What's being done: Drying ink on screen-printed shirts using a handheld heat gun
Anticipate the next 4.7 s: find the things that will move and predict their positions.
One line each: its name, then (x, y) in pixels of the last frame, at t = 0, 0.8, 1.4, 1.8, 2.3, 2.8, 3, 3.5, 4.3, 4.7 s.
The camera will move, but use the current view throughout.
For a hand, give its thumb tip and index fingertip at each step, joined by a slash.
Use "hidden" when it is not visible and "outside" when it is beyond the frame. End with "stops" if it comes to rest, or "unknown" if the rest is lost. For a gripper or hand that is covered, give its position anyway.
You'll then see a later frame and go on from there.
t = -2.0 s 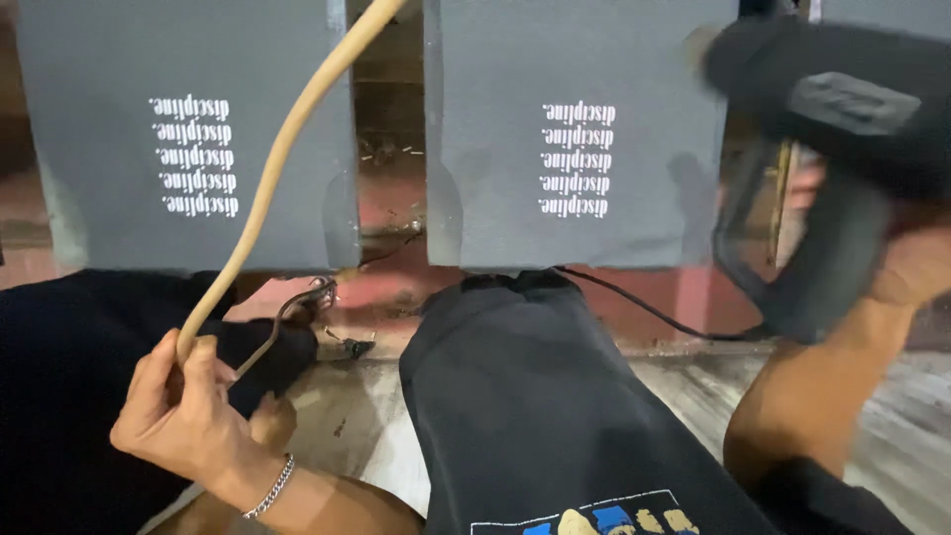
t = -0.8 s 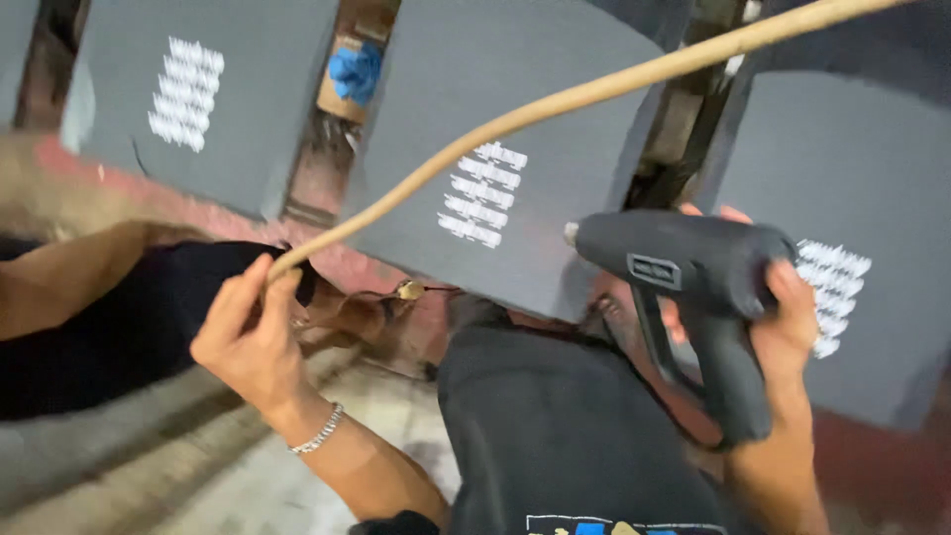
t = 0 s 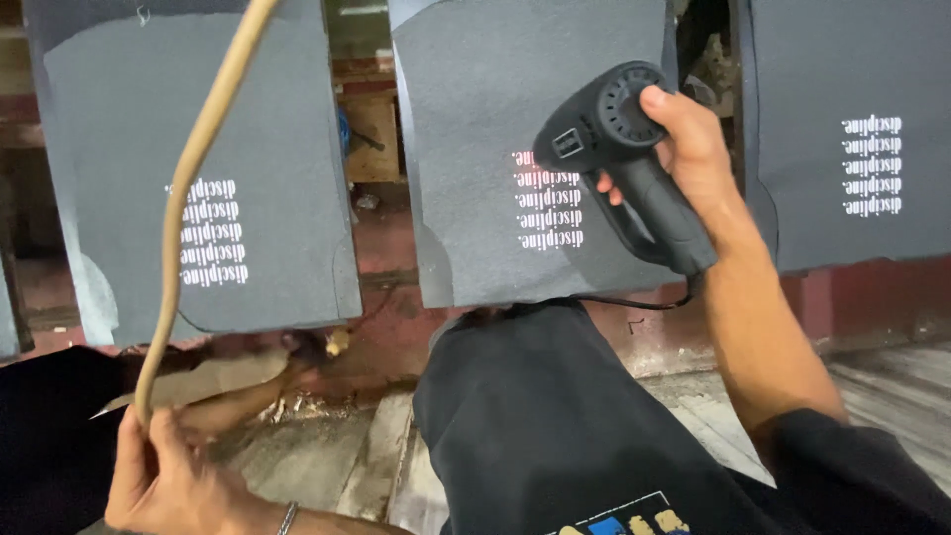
black heat gun: (624, 149) (654, 153) (645, 148) (595, 153) (592, 179) (614, 185) (611, 192) (607, 216) (642, 219) (619, 234)
beige power cable: (178, 201) (130, 185) (140, 211) (160, 209) (161, 213) (173, 222) (177, 230) (186, 234) (182, 237) (193, 240)
left hand: (164, 408)/(139, 400) (115, 400)/(114, 388) (131, 426)/(150, 411) (129, 422)/(133, 404) (141, 420)/(148, 412) (158, 421)/(172, 410) (163, 432)/(176, 425) (173, 423)/(196, 429) (181, 421)/(201, 434) (180, 414)/(190, 406)
right hand: (639, 94)/(618, 124) (665, 95)/(646, 120) (653, 98)/(638, 115) (605, 96)/(582, 116) (603, 128)/(571, 118) (626, 137)/(597, 122) (621, 149)/(591, 129) (615, 169)/(581, 153) (652, 178)/(621, 157) (631, 196)/(596, 172)

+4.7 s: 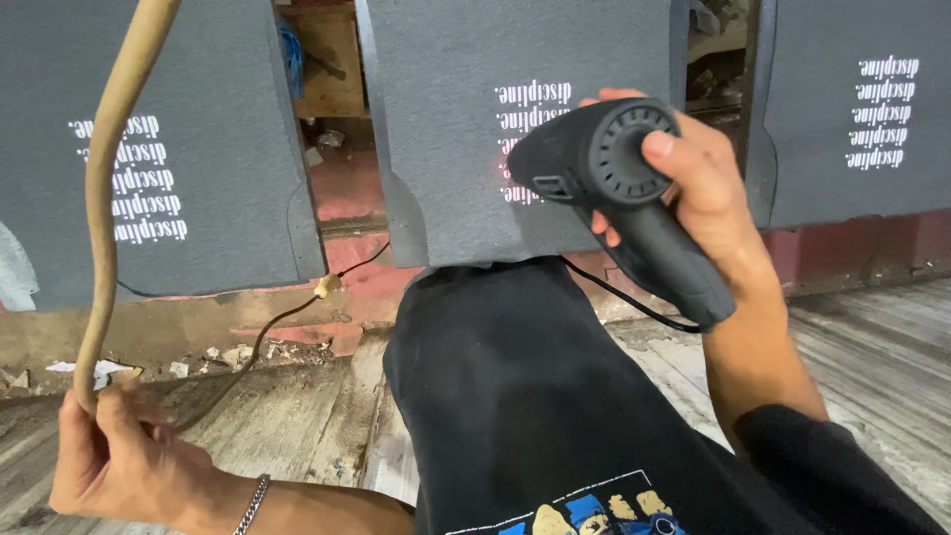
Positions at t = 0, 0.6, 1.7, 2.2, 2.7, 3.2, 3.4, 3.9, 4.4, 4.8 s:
black heat gun: (621, 190) (610, 200) (672, 232) (683, 226) (517, 182) (34, 126) outside outside outside outside
beige power cable: (100, 186) (103, 190) (108, 202) (117, 237) (128, 236) outside outside outside outside outside
left hand: (112, 390)/(122, 382) (118, 395)/(130, 391) (128, 390)/(145, 394) (138, 407)/(150, 394) (68, 412)/(33, 408) outside outside outside outside outside
right hand: (642, 143)/(597, 110) (626, 154)/(584, 119) (686, 189)/(644, 151) (692, 190)/(646, 148) (568, 116)/(519, 82) outside/(40, 62) outside outside outside outside

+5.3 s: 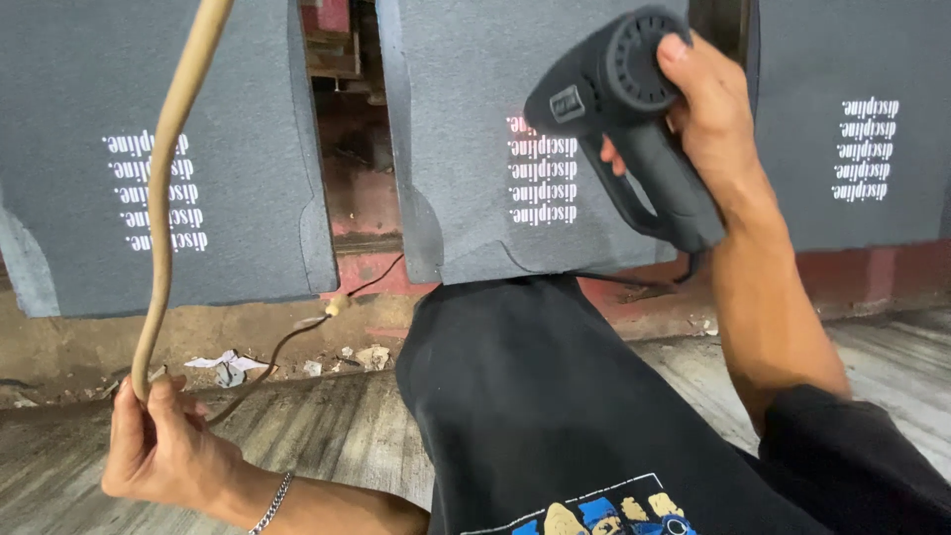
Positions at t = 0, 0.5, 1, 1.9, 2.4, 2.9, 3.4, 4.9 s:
black heat gun: (627, 111) (669, 126) (695, 126) (652, 163) (640, 162) (620, 197) (655, 197) (669, 230)
beige power cable: (161, 171) (187, 158) (174, 147) (196, 168) (202, 187) (217, 184) (217, 177) (231, 166)
left hand: (162, 380)/(151, 371) (170, 374)/(151, 365) (170, 362)/(154, 353) (182, 367)/(162, 359) (184, 387)/(159, 383) (191, 370)/(161, 370) (197, 363)/(169, 361) (205, 347)/(181, 344)
right hand: (658, 46)/(620, 58) (699, 53)/(661, 80) (729, 59)/(693, 77) (685, 110)/(643, 85) (651, 109)/(614, 87) (632, 146)/(587, 129) (666, 141)/(627, 118) (701, 186)/(657, 151)

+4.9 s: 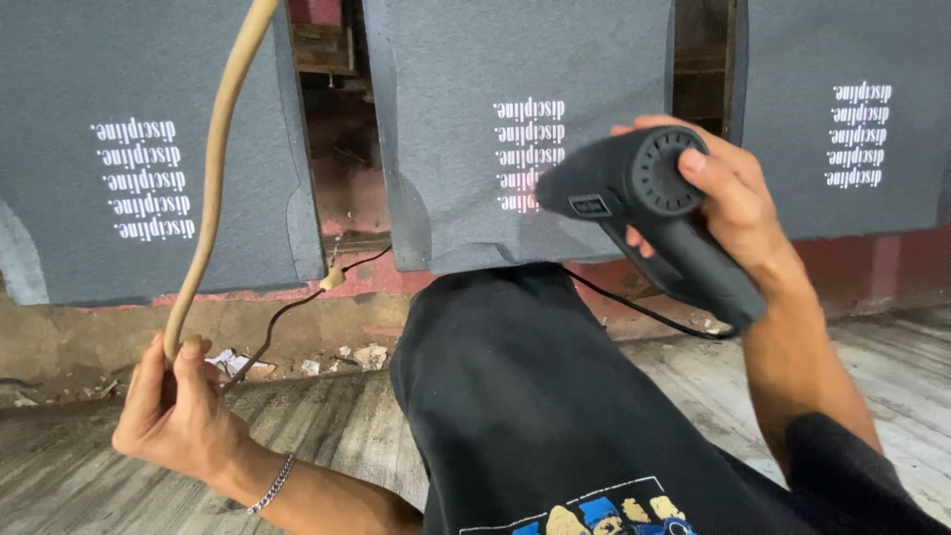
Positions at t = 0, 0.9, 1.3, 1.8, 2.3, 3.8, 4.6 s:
black heat gun: (651, 205) (612, 226) (636, 239) (643, 239) (539, 225) outside outside
beige power cable: (217, 149) (230, 178) (226, 180) (221, 197) (163, 234) outside outside
left hand: (190, 329)/(166, 326) (194, 344)/(172, 343) (195, 343)/(170, 341) (190, 353)/(172, 352) (97, 402)/(57, 412) outside outside
right hand: (680, 157)/(638, 127) (612, 181)/(571, 153) (638, 194)/(600, 164) (665, 196)/(626, 162) (579, 170)/(536, 136) outside outside

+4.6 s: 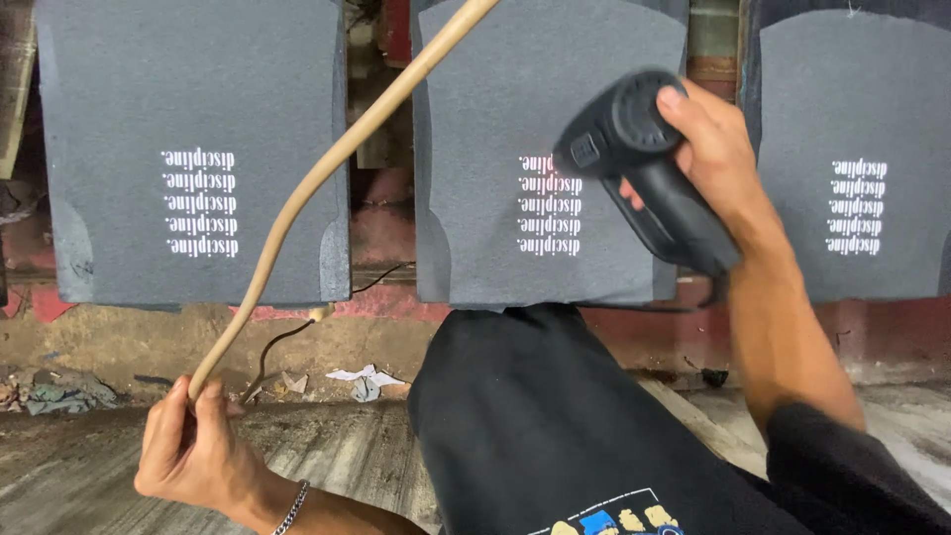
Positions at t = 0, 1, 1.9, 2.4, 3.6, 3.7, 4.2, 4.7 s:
black heat gun: (642, 156) (663, 169) (677, 182) (610, 202) (661, 211) (682, 222) (648, 246) (654, 235)
beige power cable: (309, 184) (291, 170) (292, 179) (312, 202) (327, 190) (325, 191) (315, 202) (313, 208)
left hand: (212, 372)/(186, 377) (224, 358)/(194, 361) (221, 356)/(195, 359) (234, 371)/(207, 373) (253, 348)/(227, 348) (252, 348)/(226, 349) (247, 353)/(218, 353) (241, 362)/(216, 364)
right hand: (652, 90)/(628, 107) (684, 106)/(656, 129) (697, 134)/(667, 119) (624, 154)/(588, 140) (680, 168)/(649, 150) (693, 176)/(663, 159) (667, 205)/(634, 183) (670, 198)/(635, 174)

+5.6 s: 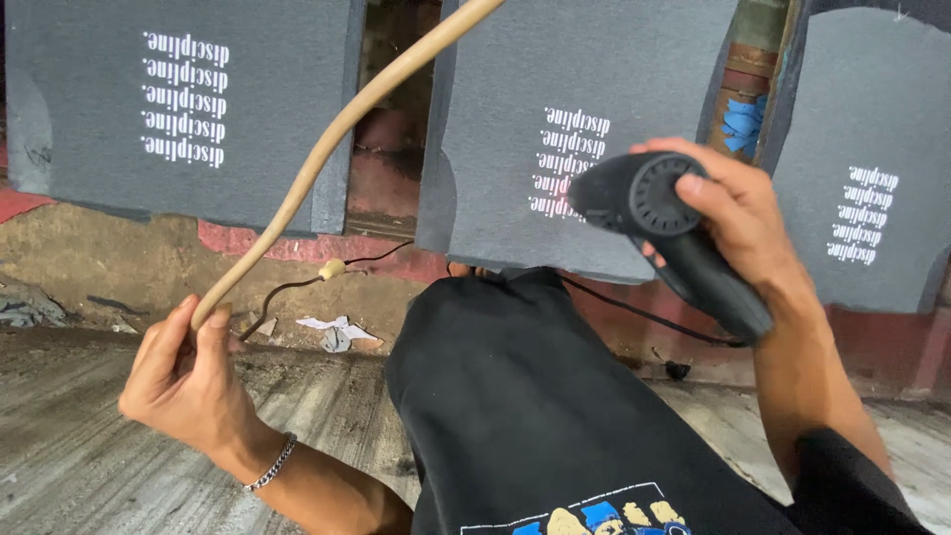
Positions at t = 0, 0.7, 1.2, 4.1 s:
black heat gun: (663, 226) (677, 243) (710, 254) outside
right hand: (669, 182)/(632, 157) (688, 202)/(648, 174) (726, 210)/(683, 184) outside

